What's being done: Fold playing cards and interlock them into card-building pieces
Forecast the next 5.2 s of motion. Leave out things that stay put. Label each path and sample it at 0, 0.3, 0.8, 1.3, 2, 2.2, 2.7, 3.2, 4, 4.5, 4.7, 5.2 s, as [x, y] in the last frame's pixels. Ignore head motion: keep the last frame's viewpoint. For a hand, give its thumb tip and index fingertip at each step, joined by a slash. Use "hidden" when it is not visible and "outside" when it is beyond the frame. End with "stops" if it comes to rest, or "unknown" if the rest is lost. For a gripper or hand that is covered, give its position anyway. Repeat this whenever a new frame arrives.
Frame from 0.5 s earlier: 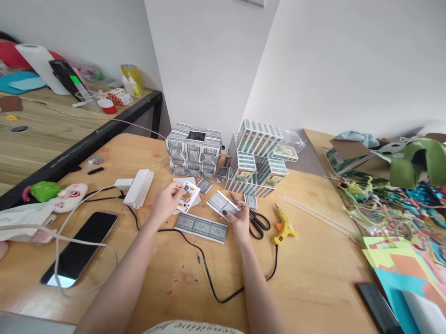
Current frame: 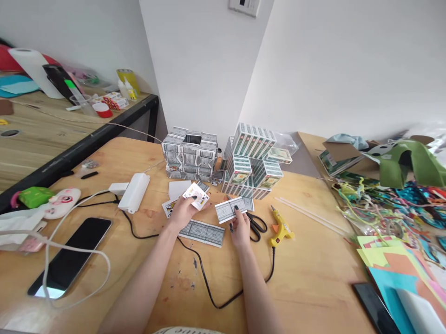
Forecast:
playing card with patterned back: [197, 196] [196, 201] [203, 202] [203, 203] [209, 210] [209, 210] [208, 212] [209, 214] [215, 215] [218, 212] stops
strip of joined playing cards: [231, 210] [236, 210] [233, 207] [234, 206] [236, 208] [236, 209] [235, 211] [234, 213] [241, 211] [245, 206] stops
left hand: [197, 200]/[200, 194] [199, 202]/[197, 201] [203, 204]/[203, 200] [201, 203]/[202, 200] [209, 209]/[213, 199] [208, 209]/[213, 201] [208, 209]/[214, 203] [207, 211]/[213, 205] [213, 212]/[218, 204] [217, 215]/[215, 221] stops
right hand: [236, 209]/[235, 212] [239, 209]/[236, 210] [234, 209]/[234, 211] [236, 208]/[235, 210] [228, 212]/[227, 212] [228, 211]/[227, 212] [226, 212]/[226, 212] [224, 215]/[223, 216] [231, 211]/[231, 205] [250, 198]/[249, 198] stops

